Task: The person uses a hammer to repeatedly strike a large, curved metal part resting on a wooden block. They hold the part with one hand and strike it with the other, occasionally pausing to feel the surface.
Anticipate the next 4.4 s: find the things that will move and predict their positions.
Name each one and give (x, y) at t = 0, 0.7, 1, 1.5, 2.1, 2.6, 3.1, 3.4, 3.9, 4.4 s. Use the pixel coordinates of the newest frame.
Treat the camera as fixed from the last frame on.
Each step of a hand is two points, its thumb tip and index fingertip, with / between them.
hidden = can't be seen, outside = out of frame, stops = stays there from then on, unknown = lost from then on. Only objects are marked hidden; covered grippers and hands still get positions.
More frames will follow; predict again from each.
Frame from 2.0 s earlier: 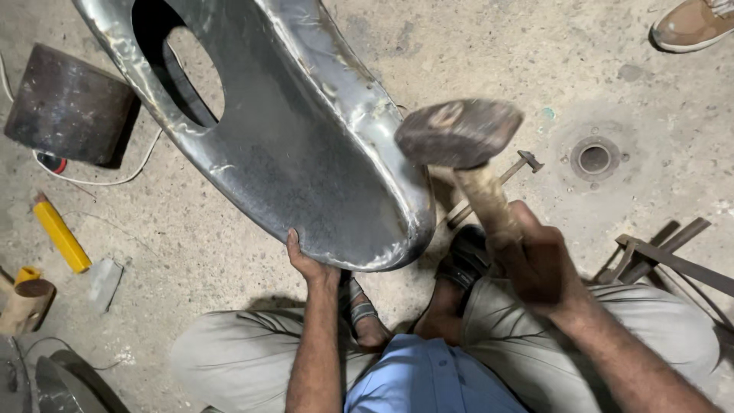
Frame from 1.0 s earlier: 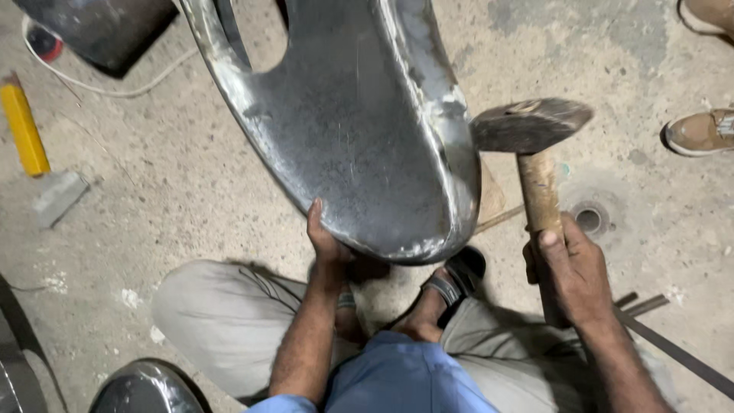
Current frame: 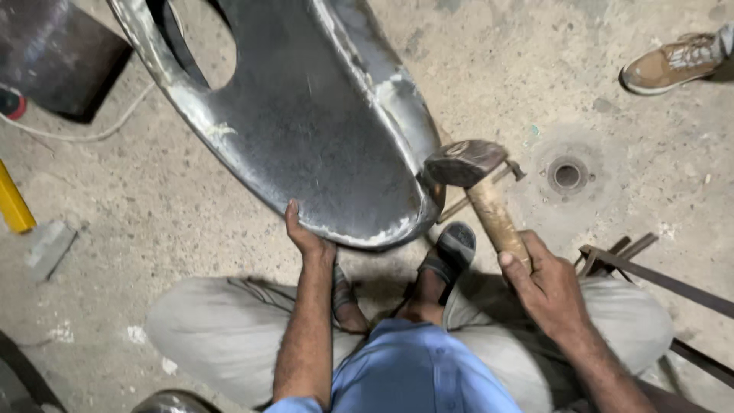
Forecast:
large curved metal shell with oval hole: (298, 86) (306, 91) (312, 85) (302, 87) (288, 80) (297, 29) (326, 24) stops
large heavy hammer with wooden handle: (491, 209) (480, 203) (493, 207) (457, 196) (442, 191) (505, 228) (490, 226) stops
left hand: (288, 201)/(302, 185) (307, 200)/(315, 194) (312, 200)/(319, 193) (310, 198)/(319, 191) (299, 204)/(305, 199) (362, 203)/(373, 171) (354, 107)/(388, 77) (420, 193)/(441, 175) (360, 84)/(384, 55) (407, 232)/(426, 204)
right hand: (502, 254)/(506, 241) (491, 250)/(515, 235) (493, 244)/(516, 225) (477, 243)/(508, 221) (465, 233)/(494, 207) (481, 267)/(480, 261) (471, 258)/(470, 268) (471, 256)/(469, 265) (467, 263)/(468, 257) (467, 262)/(469, 253)

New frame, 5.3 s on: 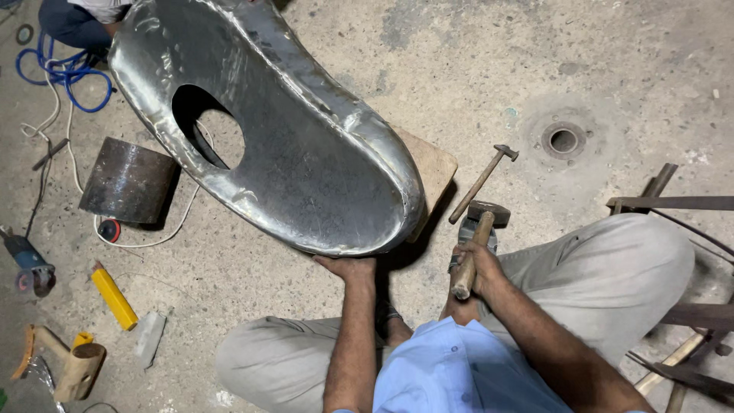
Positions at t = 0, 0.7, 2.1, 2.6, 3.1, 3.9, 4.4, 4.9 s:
large curved metal shell with oval hole: (270, 126) (294, 142) (260, 121) (264, 129) (275, 129) (268, 135) (277, 132) (276, 127)
large heavy hammer with wooden handle: (477, 243) (521, 241) (456, 248) (452, 256) stops
small hammer with thin wooden handle: (482, 181) (482, 181) (482, 181) (473, 175) (464, 181) (439, 209) (443, 213) (429, 206)
left hand: (310, 258)/(330, 225) (318, 274)/(329, 238) (297, 246)/(312, 216) (294, 242)/(311, 216) (305, 254)/(321, 226) (305, 256)/(321, 225) (304, 255)/(322, 225) (302, 248)/(317, 220)
right hand: (458, 242)/(457, 243) (422, 227)/(419, 221) (454, 205)/(469, 189) (447, 194)/(473, 172) (473, 218)/(474, 227) (468, 251)/(484, 245) (476, 262)/(497, 257) (467, 248)/(487, 245)

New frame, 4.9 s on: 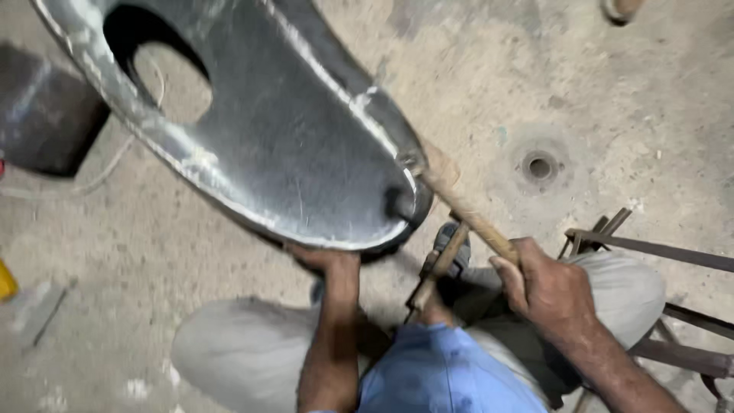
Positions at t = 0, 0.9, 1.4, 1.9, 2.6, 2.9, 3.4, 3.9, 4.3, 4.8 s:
large curved metal shell with oval hole: (258, 98) (244, 120) (247, 90) (244, 90) (266, 102) (265, 96) (264, 92) (261, 103) (264, 109) (260, 124)
large heavy hammer with wooden handle: (445, 258) (445, 258) (448, 247) (476, 244) (468, 204) (479, 212) (468, 197) (452, 200) (447, 197) (449, 193)
small hammer with thin wooden handle: (464, 213) (469, 212) (479, 197) stops
left hand: (282, 247)/(296, 214) (282, 260)/(296, 222) (283, 249)/(296, 217) (287, 249)/(298, 220) (300, 247)/(310, 216) (298, 250)/(312, 219) (293, 250)/(311, 217) (292, 253)/(304, 216) (296, 254)/(309, 220) (293, 259)/(304, 218)
right hand: (496, 260)/(515, 257) (492, 246)/(505, 243) (419, 255)/(449, 241) (468, 249)/(464, 237) (486, 238)/(490, 226) (478, 233)/(496, 218) (488, 231)/(501, 214) (478, 236)/(493, 220) (475, 228)/(490, 207) (477, 222)/(485, 216)

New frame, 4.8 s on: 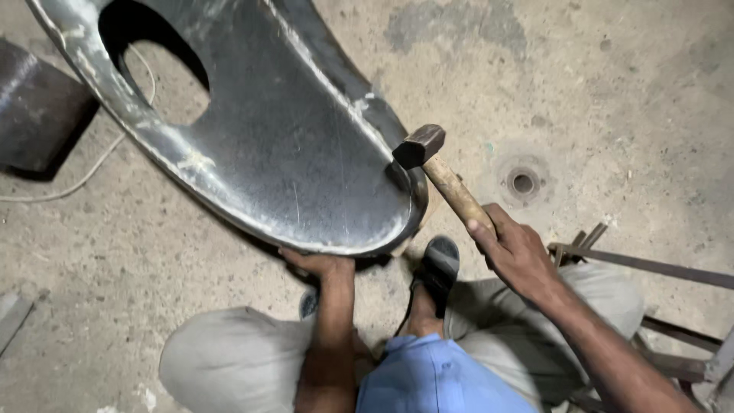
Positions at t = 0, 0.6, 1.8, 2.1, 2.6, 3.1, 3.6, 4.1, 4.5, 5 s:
large curved metal shell with oval hole: (258, 98) (261, 89) (258, 91) (267, 94) (265, 99) (272, 113) (258, 113) (257, 101) (265, 100) (267, 96)
large heavy hammer with wooden handle: (450, 189) (483, 203) (451, 197) (437, 203) (483, 190) (499, 185) (452, 209) (470, 207) stops
left hand: (280, 240)/(295, 200) (273, 239)/(290, 205) (276, 227)/(293, 192) (283, 222)/(301, 191) (277, 224)/(298, 192) (271, 246)/(284, 213) (271, 240)/(283, 210) (262, 223)/(283, 197) (270, 224)/(290, 198) (272, 224)/(296, 195)
right hand: (473, 221)/(480, 215) (495, 234)/(494, 216) (479, 235)/(471, 233) (470, 228)/(471, 234) (497, 220)/(483, 224) (496, 216)/(489, 211) (476, 238)/(474, 235) (482, 232)/(470, 235) (475, 228)/(472, 237) (481, 227)/(474, 221)

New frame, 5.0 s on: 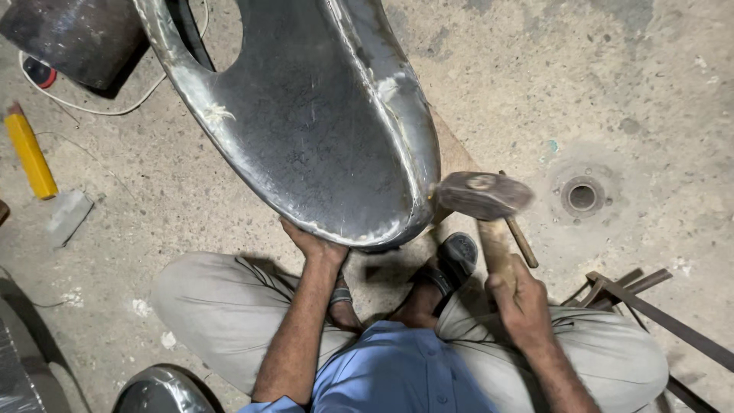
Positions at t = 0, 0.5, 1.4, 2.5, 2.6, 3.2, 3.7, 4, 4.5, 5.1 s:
large curved metal shell with oval hole: (298, 80) (309, 101) (312, 80) (306, 93) (305, 94) (314, 81) (313, 82) (328, 89) (322, 104) (307, 109)
large heavy hammer with wooden handle: (495, 241) (512, 227) (508, 240) (476, 240) (464, 226) (501, 243) (488, 233) (505, 237) (544, 238) (493, 231)
left hand: (281, 213)/(314, 187) (285, 224)/(309, 192) (290, 213)/(320, 188) (297, 211)/(328, 184) (297, 212)/(327, 183) (302, 210)/(331, 182) (304, 205)/(333, 173) (303, 214)/(328, 183) (302, 227)/(329, 192) (301, 219)/(324, 187)
right hand: (499, 273)/(497, 260) (518, 266)/(505, 273) (516, 265)/(508, 264) (499, 274)/(500, 260) (502, 276)/(500, 266) (512, 268)/(511, 251) (512, 275)/(512, 256) (520, 275)/(515, 274) (537, 273)/(517, 270) (518, 268)/(514, 267)

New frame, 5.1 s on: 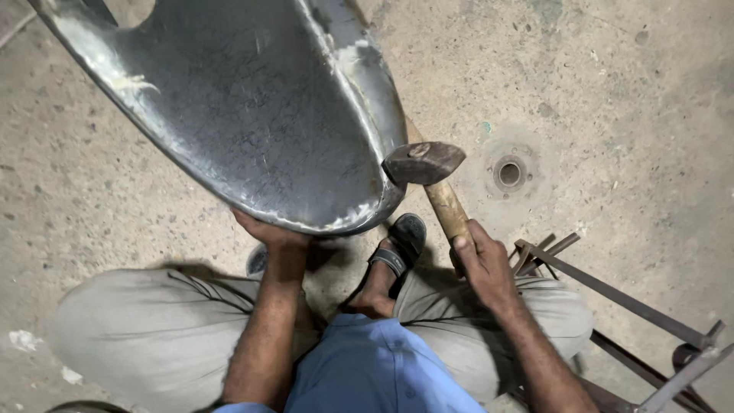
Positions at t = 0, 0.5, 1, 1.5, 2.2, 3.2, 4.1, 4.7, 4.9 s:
large curved metal shell with oval hole: (235, 57) (246, 35) (252, 44) (265, 36) (261, 16) outside stops
large heavy hammer with wooden handle: (445, 206) (498, 195) (447, 225) (485, 211) (464, 172) (498, 191) (467, 191) stops
left hand: (232, 195)/(260, 157) (224, 185)/(257, 148) (234, 187)/(259, 153) (241, 187)/(269, 150) (249, 195)/(280, 155) (355, 175)/(403, 157) (382, 76)/(400, 52) (347, 103)/(392, 77) (353, 71)/(380, 38)
right hand: (470, 243)/(461, 241) (497, 235)/(467, 229) (468, 260)/(467, 238) (479, 243)/(476, 245) (468, 224)/(487, 208) (469, 241)/(478, 212) (452, 224)/(448, 218) stops

